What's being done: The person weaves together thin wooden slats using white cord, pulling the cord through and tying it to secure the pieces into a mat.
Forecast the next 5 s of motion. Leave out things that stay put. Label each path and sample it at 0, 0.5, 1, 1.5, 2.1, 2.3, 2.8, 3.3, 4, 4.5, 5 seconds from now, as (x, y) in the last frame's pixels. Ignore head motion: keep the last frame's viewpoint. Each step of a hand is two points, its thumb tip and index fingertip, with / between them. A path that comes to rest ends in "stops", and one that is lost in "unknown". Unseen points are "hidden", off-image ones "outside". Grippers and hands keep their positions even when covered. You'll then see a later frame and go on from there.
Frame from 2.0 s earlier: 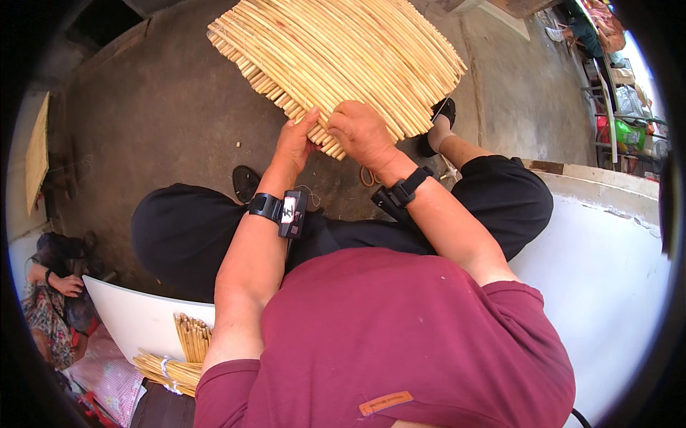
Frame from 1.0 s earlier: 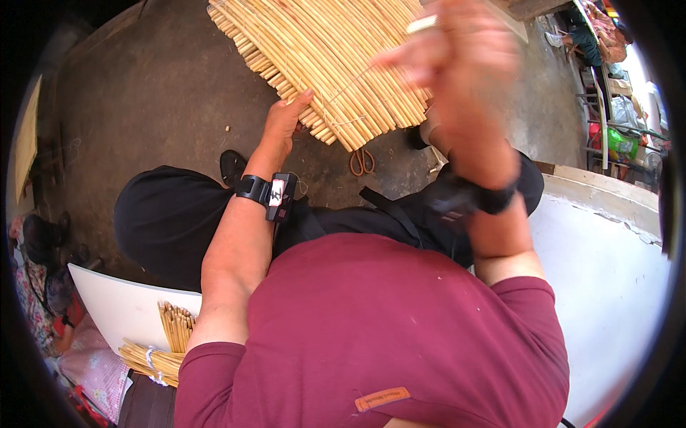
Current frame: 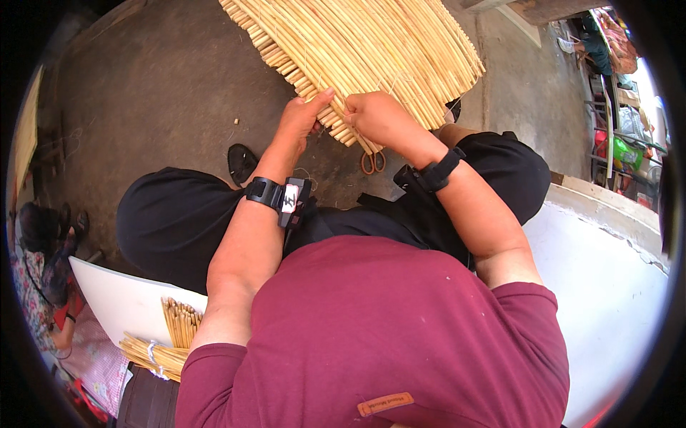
white cord: (390, 86) (387, 75) (364, 74) (345, 95) (343, 97) (357, 76) (361, 80) (417, 60) (424, 63) stops
left hand: (333, 89)/(330, 100) (331, 89)/(329, 92) (330, 90)/(327, 95) (332, 89)/(332, 88) (334, 91)/(330, 91) (326, 86)/(328, 91) (323, 109)/(333, 114) (327, 110)/(328, 117) stops
right hand: (352, 108)/(357, 105) (455, 38)/(446, 37) (350, 108)/(353, 106) (357, 78)/(354, 88) (352, 64)/(351, 73) (415, 26)/(407, 28) (400, 64)/(398, 70) outside (366, 107)/(344, 100) stops

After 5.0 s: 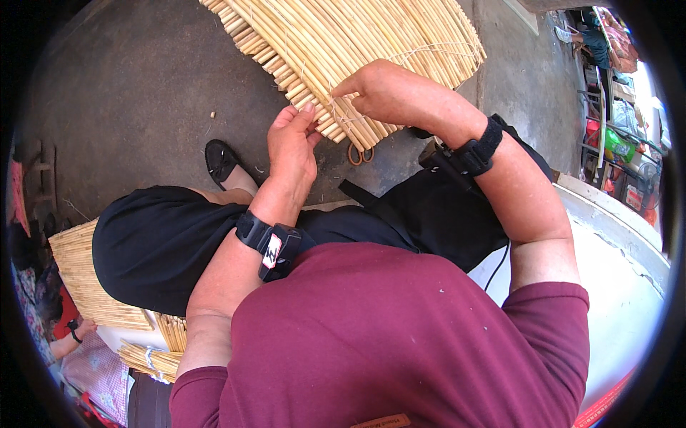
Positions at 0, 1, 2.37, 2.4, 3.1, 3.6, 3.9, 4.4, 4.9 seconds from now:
woven wooden slat mat: (345, 43) (344, 42) (338, 30) (338, 31) (342, 36) (350, 34) (344, 28) (341, 27) (345, 32)
white cord: (423, 48) (427, 47) (407, 48) (407, 49) (374, 61) (374, 61) (370, 56) (371, 55) (362, 57)
left hand: (308, 101)/(310, 109) (312, 100)/(312, 106) (311, 101)/(313, 99) (311, 101)/(313, 99) (300, 67)/(306, 74) (306, 70)/(306, 74) (298, 81)/(304, 93) (307, 84)/(307, 87) (305, 76)/(303, 74)
right hand: (361, 99)/(332, 93) (345, 94)/(341, 89) (323, 110)/(323, 88) (323, 110)/(324, 88) (364, 193)/(367, 191) (345, 95)/(328, 106) (351, 103)/(325, 111) (362, 101)/(343, 97) (349, 106)/(339, 103)

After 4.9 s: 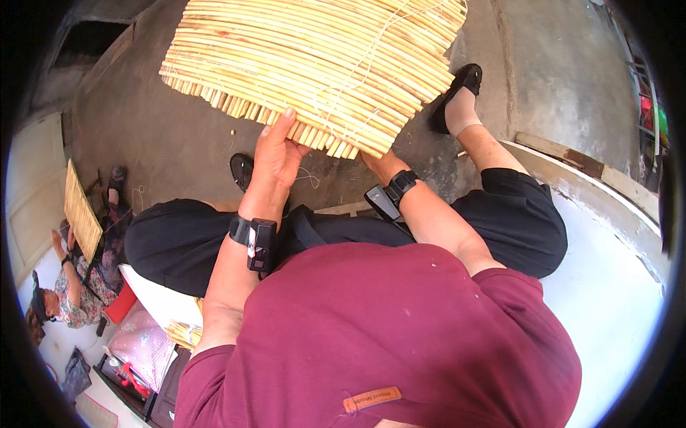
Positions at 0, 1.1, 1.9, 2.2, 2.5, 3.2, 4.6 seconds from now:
woven wooden slat mat: (318, 56) (310, 71) (284, 73) stops
white cord: (367, 62) (309, 126) (334, 160) (331, 184) (368, 152) (331, 149) (334, 130)
left hand: (292, 107)/(298, 99) (292, 115)/(303, 102) (327, 115)/(328, 118) (303, 165)/(317, 153) (299, 149)/(303, 141) (317, 137)/(318, 143) (334, 133)/(336, 135)
right hand: (357, 117)/(351, 112) (373, 185)/(374, 185) (355, 165)/(356, 163) (368, 187)/(368, 186) (388, 195)/(388, 192) (355, 165)/(355, 169) (355, 148)/(353, 152)

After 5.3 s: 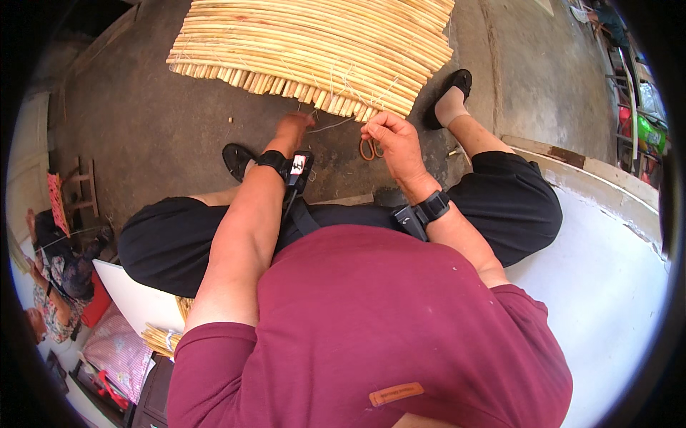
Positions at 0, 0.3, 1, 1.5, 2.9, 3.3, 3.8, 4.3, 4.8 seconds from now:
white cord: (328, 126) (324, 128) (347, 130) (335, 112) (356, 144) (344, 132) (361, 112) (360, 103) (344, 134)
left hand: (310, 118)/(311, 124) (293, 130)/(295, 132) (326, 121)/(329, 119) (343, 115)/(336, 96) (338, 91)/(337, 92) (329, 143)/(327, 136) (348, 102)/(350, 98) (339, 87)/(340, 94) (323, 131)/(324, 139)
right hand: (370, 125)/(367, 130) (373, 127)/(371, 131) (377, 129)/(374, 133) (376, 124)/(372, 127) (363, 141)/(364, 145) (379, 118)/(375, 121) (383, 114)/(378, 115) (383, 112)/(378, 114) (390, 142)/(388, 146)

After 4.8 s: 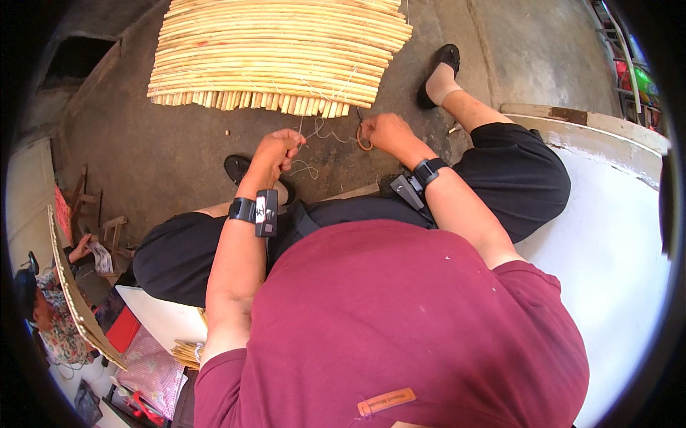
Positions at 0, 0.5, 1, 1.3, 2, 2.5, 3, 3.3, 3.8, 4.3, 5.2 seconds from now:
woven wooden slat mat: (278, 48) (278, 48) (276, 37) (288, 3) outside outside outside outside outside outside (316, 75)
white cord: (322, 133) (320, 137) (326, 132) (320, 113) outside hidden (429, 32) hidden (444, 29) (454, 153) (386, 160)
metal needle: hidden hidden (360, 115) (366, 90) hidden hidden hidden hidden hidden (411, 31) hidden
left hand: (299, 135)/(302, 142) (303, 157)/(301, 150) (253, 97)/(265, 66) (225, 56)/(243, 23) unknown
right hand: (371, 131)/(370, 135) (351, 121)/(352, 126) (361, 126)/(365, 131) (372, 114)/(379, 116) outside unknown

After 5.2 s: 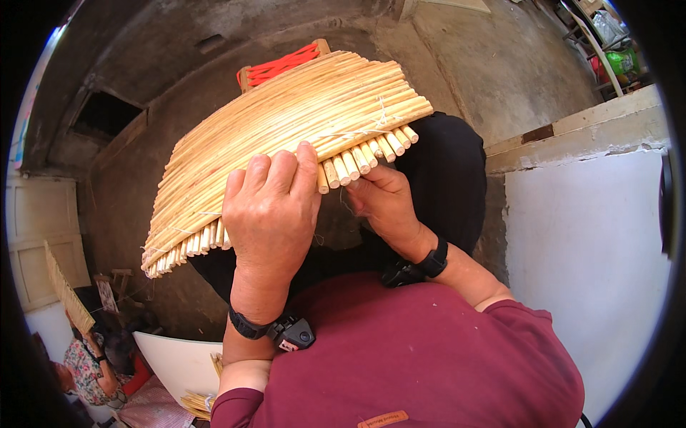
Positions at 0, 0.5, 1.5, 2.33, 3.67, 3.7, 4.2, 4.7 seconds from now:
woven wooden slat mat: (279, 139) (281, 131) (279, 135) (283, 137) (221, 60) (223, 54) (230, 30) (232, 34)
white cord: (345, 201) hidden hidden hidden (273, 83) (270, 76) (261, 6) (256, 19)
metal needle: hidden hidden hidden hidden (329, 130) (327, 121) outside (270, 3)
left hand: (305, 175)/(305, 149) (302, 171)/(306, 137) (306, 180)/(306, 148) (320, 184)/(313, 156) (201, 30)/(172, 46) (201, 23)/(170, 43) outside outside
right hand: (349, 182)/(338, 178) (345, 172)/(334, 172) (341, 165)/(334, 167) (341, 172)/(340, 176) (341, 149)/(336, 152) (339, 140)/(334, 144) (285, 9)/outside (277, 12)/outside

